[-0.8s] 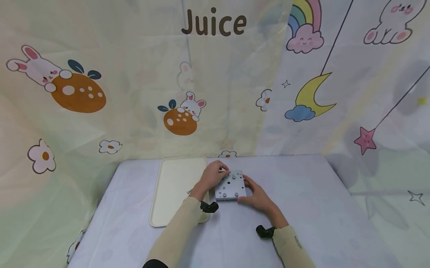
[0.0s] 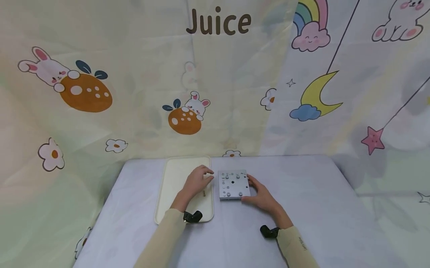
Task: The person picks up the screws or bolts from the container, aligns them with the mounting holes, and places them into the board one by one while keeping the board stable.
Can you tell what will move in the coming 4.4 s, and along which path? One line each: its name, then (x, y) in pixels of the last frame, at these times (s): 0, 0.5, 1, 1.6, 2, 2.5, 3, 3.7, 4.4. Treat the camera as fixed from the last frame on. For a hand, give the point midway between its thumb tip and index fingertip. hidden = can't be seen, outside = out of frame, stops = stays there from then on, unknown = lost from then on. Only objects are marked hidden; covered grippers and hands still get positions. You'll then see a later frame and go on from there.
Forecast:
small silver screw: (204, 194) (204, 194) (204, 194) (201, 194) (201, 194) (208, 186) (222, 181) (241, 183) (246, 184)
left hand: (214, 176) (197, 193) (203, 198) (202, 195) (201, 195) (209, 185) (224, 182) (243, 184) (248, 185)

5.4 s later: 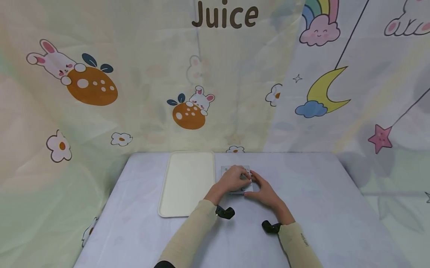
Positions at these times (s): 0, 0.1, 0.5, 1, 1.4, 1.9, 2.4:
left hand: (252, 181) (252, 181) (249, 180) (232, 186) (207, 188) (171, 188) (154, 193)

